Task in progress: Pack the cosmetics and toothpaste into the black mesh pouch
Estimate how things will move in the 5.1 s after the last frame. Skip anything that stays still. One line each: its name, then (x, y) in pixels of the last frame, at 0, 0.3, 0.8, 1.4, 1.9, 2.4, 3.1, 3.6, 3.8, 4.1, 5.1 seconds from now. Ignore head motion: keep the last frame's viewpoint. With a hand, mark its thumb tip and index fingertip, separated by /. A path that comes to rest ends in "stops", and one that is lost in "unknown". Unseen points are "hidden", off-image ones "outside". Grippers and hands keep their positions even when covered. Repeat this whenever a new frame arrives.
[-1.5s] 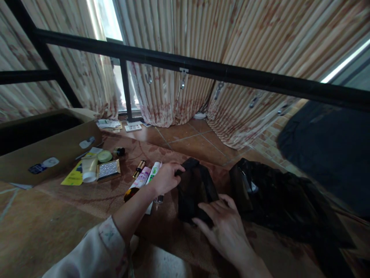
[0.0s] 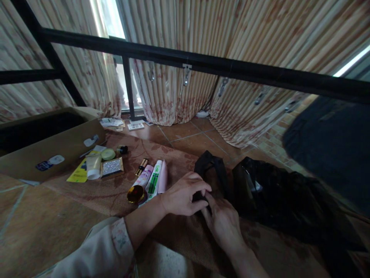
black mesh pouch: (212, 180) (207, 191) stops
red jar with gold lid: (136, 195) (136, 195) (136, 195) (151, 177) (190, 170) (189, 171) (190, 168) (191, 167) (189, 167) (184, 163) (183, 164)
left hand: (207, 204)/(213, 195) (191, 173)/(194, 165) (151, 182)/(146, 179) (151, 189)/(159, 176) (182, 160)/(200, 164) (188, 164)/(199, 160) (194, 180)/(196, 159) (195, 181)/(196, 162) (194, 179)/(195, 163) (181, 157)/(190, 161) (183, 163)/(188, 153)
right hand: (202, 205)/(203, 194) (202, 213)/(197, 206) stops

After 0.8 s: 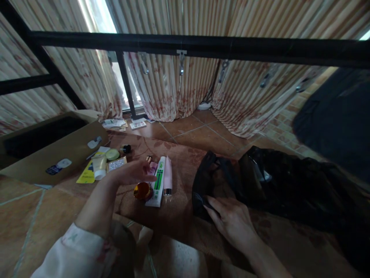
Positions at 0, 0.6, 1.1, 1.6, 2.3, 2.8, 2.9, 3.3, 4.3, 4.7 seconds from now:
red jar with gold lid: (143, 192) (153, 174) (192, 164) (192, 165) (192, 162) (193, 161) (191, 161) (186, 158) (186, 158) (190, 160)
left hand: (155, 179)/(150, 176) (155, 185)/(162, 172) (184, 154)/(203, 157) (190, 158)/(202, 153) (197, 174)/(199, 152) (198, 174)/(198, 155) (197, 172)/(198, 156) (183, 151)/(192, 155) (185, 157)/(189, 146) (192, 165)/(194, 149)

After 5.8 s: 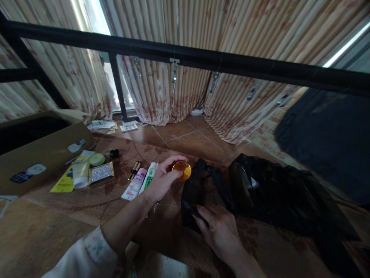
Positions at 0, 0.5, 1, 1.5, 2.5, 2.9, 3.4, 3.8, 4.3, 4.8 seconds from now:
red jar with gold lid: (182, 171) (181, 172) (181, 172) (174, 173) (182, 161) (203, 190) (199, 187) (204, 183) stops
left hand: (182, 173)/(186, 160) (182, 173)/(186, 160) (184, 173)/(186, 161) (176, 161)/(175, 165) (190, 172)/(188, 153) (203, 200)/(207, 187) (199, 194)/(204, 182) (188, 170)/(190, 167) (165, 167)/(163, 164) (167, 186)/(165, 164)
right hand: (197, 215)/(193, 211) (197, 215)/(193, 211) (197, 215)/(192, 211) (197, 215)/(193, 211) (193, 215)/(190, 212) (191, 217)/(187, 214) (196, 214)/(191, 209) (194, 226)/(198, 206) (220, 199)/(224, 182) (214, 193)/(215, 183)

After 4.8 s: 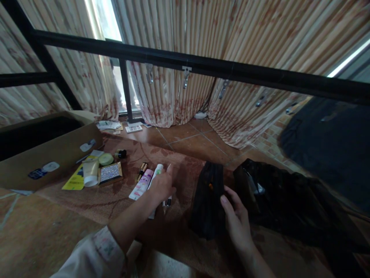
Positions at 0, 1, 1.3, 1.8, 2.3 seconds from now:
pale pink tube with silver cap: (168, 185) (183, 176) (183, 175) (180, 182) (178, 183)
left hand: (173, 188)/(172, 166) (185, 180)/(188, 173) (189, 178)/(188, 174) (190, 172)/(189, 173) (189, 170)/(189, 170)
right hand: (222, 197)/(221, 187) (226, 196)/(223, 188) (232, 195)/(224, 189) stops

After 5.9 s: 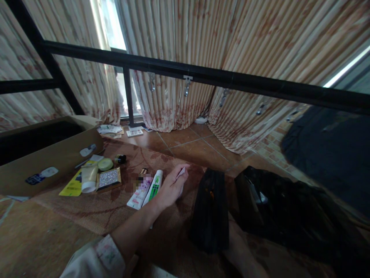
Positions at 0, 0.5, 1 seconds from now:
left hand: (187, 174)/(191, 168) (197, 185)/(191, 178) (200, 186)/(187, 183)

